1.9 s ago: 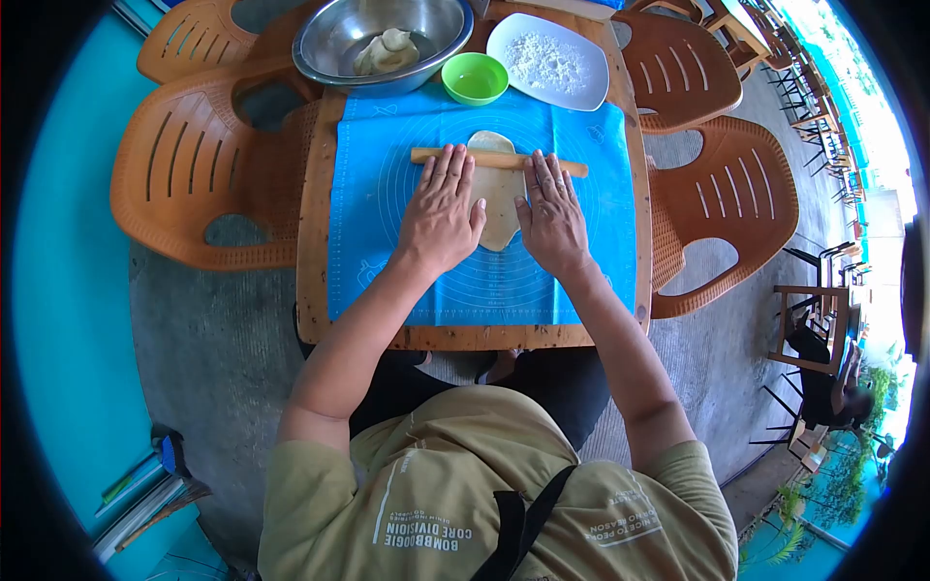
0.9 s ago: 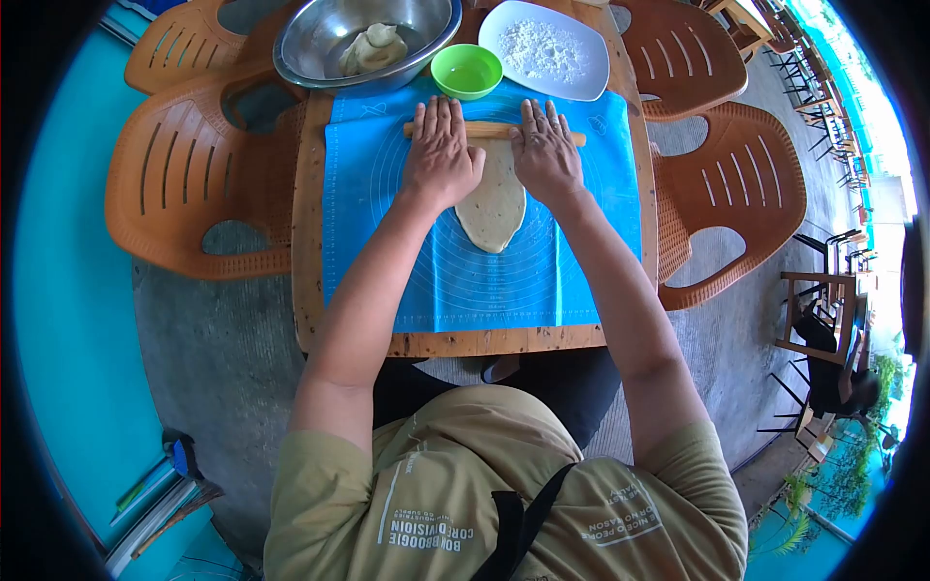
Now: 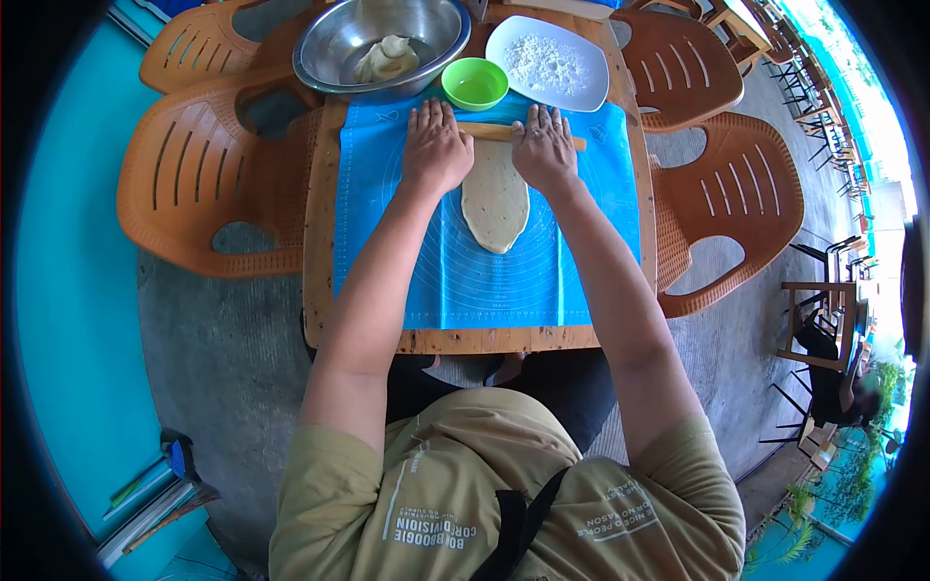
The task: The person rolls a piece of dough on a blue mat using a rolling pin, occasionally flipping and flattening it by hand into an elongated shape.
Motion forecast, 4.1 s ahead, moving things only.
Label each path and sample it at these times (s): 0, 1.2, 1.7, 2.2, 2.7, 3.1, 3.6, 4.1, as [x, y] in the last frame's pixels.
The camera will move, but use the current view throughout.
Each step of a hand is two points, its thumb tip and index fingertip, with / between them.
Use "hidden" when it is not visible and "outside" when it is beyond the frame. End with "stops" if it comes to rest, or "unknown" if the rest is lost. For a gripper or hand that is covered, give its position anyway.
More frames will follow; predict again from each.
wooden rolling pin: [494, 132] [493, 132] [493, 134] [493, 138] [491, 136] [486, 137] [485, 145] [489, 156]
right hand: [517, 119]/[537, 101] [517, 118]/[541, 101] [517, 124]/[540, 103] [518, 131]/[537, 107] [503, 140]/[490, 123] [498, 136]/[490, 121] [512, 155]/[508, 119] [530, 157]/[525, 142]

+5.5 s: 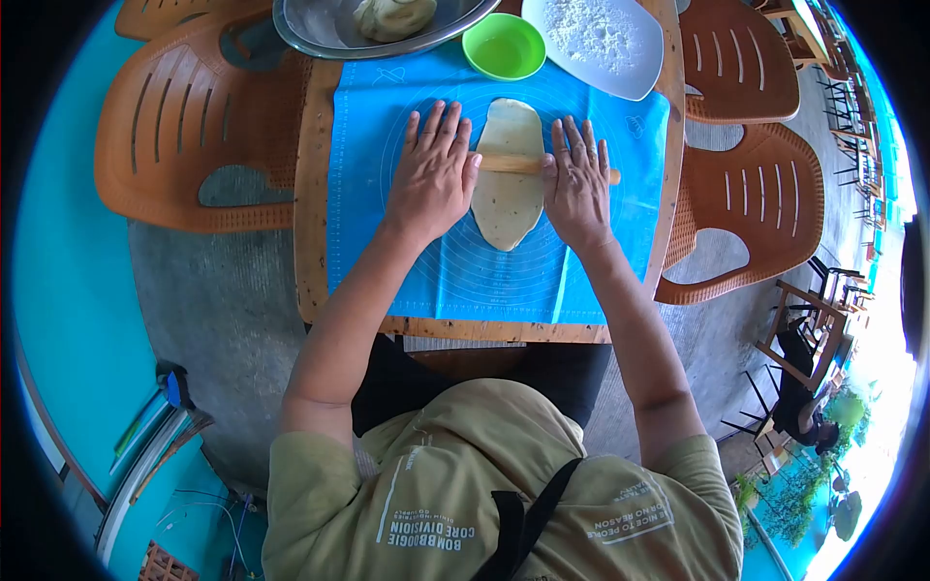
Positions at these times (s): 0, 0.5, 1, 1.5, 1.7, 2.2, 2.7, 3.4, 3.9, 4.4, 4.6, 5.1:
wooden rolling pin: [510, 164] [511, 170] [514, 188] [513, 209] [511, 208] [508, 205] [512, 225] [506, 230] [511, 245] [514, 273] stops
left hand: [476, 152]/[464, 116] [477, 163]/[466, 119] [472, 189]/[463, 140] [467, 228]/[463, 179] [468, 210]/[461, 163] [470, 175]/[458, 128] [473, 212]/[463, 160] [472, 176]/[453, 128] [472, 201]/[458, 153] [476, 251]/[466, 201] [479, 246]/[462, 192] [485, 223]/[469, 172]
right hand: [550, 151]/[559, 117] [550, 164]/[562, 127] [549, 197]/[566, 154] [547, 230]/[563, 189] [553, 206]/[564, 169] [545, 196]/[561, 155] [544, 226]/[565, 183] [556, 207]/[569, 167] [555, 230]/[570, 191] [552, 273]/[571, 234] [554, 271]/[572, 229] [554, 255]/[574, 215]

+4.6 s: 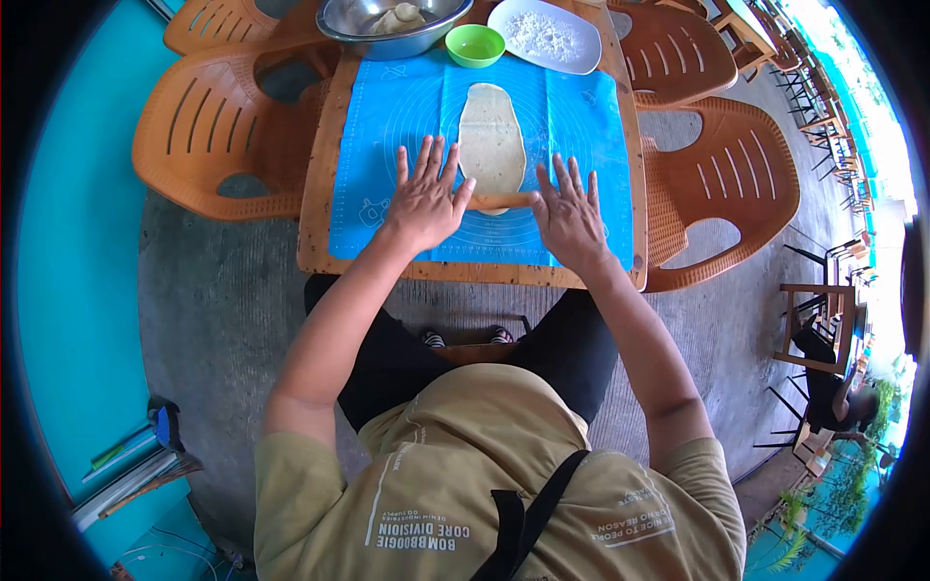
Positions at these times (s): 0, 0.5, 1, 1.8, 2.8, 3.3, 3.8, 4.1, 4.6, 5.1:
wooden rolling pin: [501, 202] [500, 207] [506, 228] [495, 154] [480, 168] [478, 179] [478, 193] [477, 199] [465, 200] [461, 206]
left hand: [466, 174]/[450, 136] [470, 154]/[454, 115] [475, 198]/[461, 155] [483, 104]/[477, 78] [460, 136]/[464, 111] [471, 139]/[472, 110] [473, 140]/[478, 109] [478, 152]/[489, 121] [470, 160]/[477, 123] [473, 159]/[478, 121]
right hand: [537, 193]/[547, 160] [534, 180]/[546, 150] [539, 224]/[550, 187] [517, 185]/[524, 169] [489, 208]/[505, 170] [477, 219]/[498, 172] [484, 218]/[502, 172] [477, 226]/[493, 177] [460, 239]/[482, 187] [457, 238]/[474, 186]

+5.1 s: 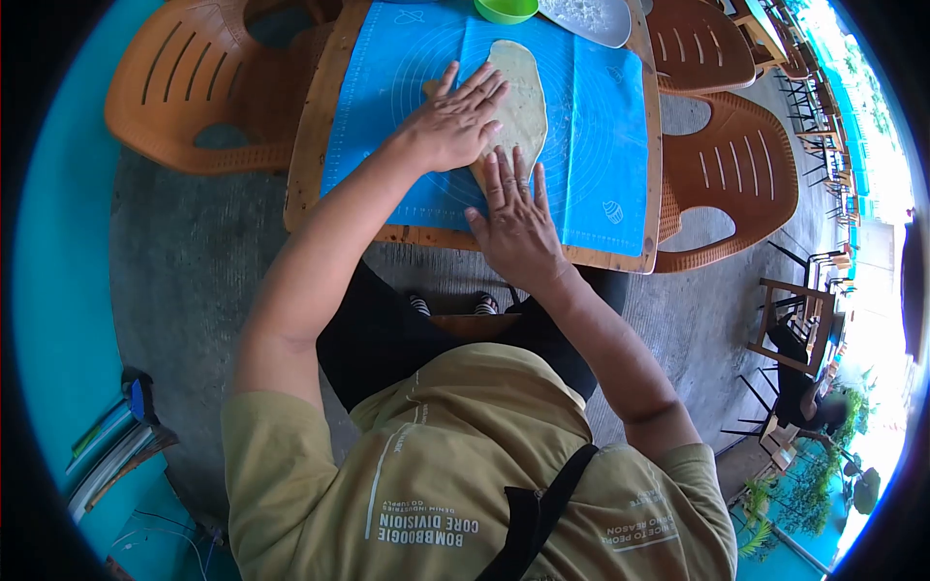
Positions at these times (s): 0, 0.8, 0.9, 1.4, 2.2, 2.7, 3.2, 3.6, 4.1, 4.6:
wooden rolling pin: [478, 168] [490, 133] [489, 132] [502, 135] [525, 156] [528, 131] [537, 150] [545, 123] [549, 139] [567, 151]
left hand: [495, 118]/[504, 78] [482, 93]/[490, 56] [483, 91]/[491, 57] [510, 96]/[513, 62] [558, 101]/[554, 63] [529, 91]/[534, 56] [557, 96]/[557, 64] [552, 86]/[553, 51] [561, 93]/[560, 60] [601, 101]/[594, 68]
right hand: [473, 204]/[499, 148] [497, 176]/[518, 133] [499, 170]/[521, 128] [489, 180]/[518, 133] [540, 175]/[566, 140] [516, 191]/[537, 148] [541, 191]/[563, 150] [528, 184]/[549, 140] [546, 183]/[566, 142] [580, 181]/[595, 151]

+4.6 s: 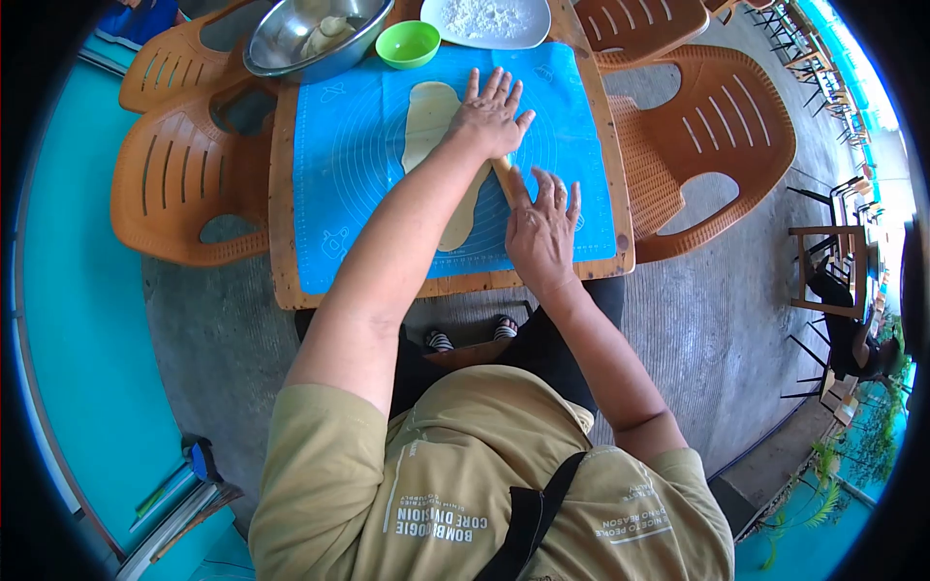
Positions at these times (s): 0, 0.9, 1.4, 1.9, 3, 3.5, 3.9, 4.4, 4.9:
wooden rolling pin: [504, 173] [456, 157] [477, 138] [487, 119] [452, 144] [446, 122] [447, 112] [444, 106] [432, 99]
left hand: [530, 108]/[516, 76] [424, 136]/[413, 105] [447, 109]/[420, 81] [450, 84]/[411, 63] [411, 140]/[388, 113] [408, 103]/[374, 84] [393, 89]/[362, 71] [387, 83]/[351, 62] [385, 99]/[374, 84]
right hand: [517, 202]/[525, 166] [492, 179]/[488, 148] [511, 133]/[521, 101] [519, 93]/[536, 67] [494, 149]/[486, 129] [474, 96]/[496, 66] [471, 70]/[496, 50] [474, 71]/[493, 60] [469, 82]/[480, 59]

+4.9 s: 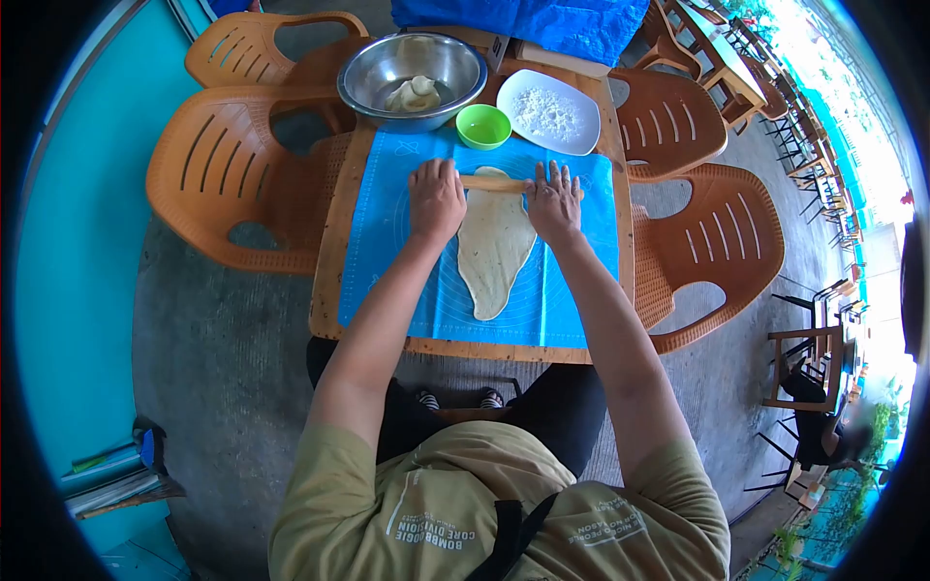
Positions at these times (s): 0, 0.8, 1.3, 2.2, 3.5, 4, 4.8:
wooden rolling pin: [496, 184] [496, 192] [497, 238] [506, 264] [510, 302] [499, 278] [512, 304]
left hand: [458, 173]/[451, 156] [448, 195]/[455, 177] [465, 205]/[457, 180] [473, 259]/[457, 222] [463, 312]/[468, 290] [462, 241]/[449, 213] unknown
right hand: [528, 178]/[540, 158] [536, 201]/[536, 185] [535, 206]/[540, 187] [539, 259]/[547, 229] [560, 298]/[554, 281] [536, 248]/[539, 218] unknown

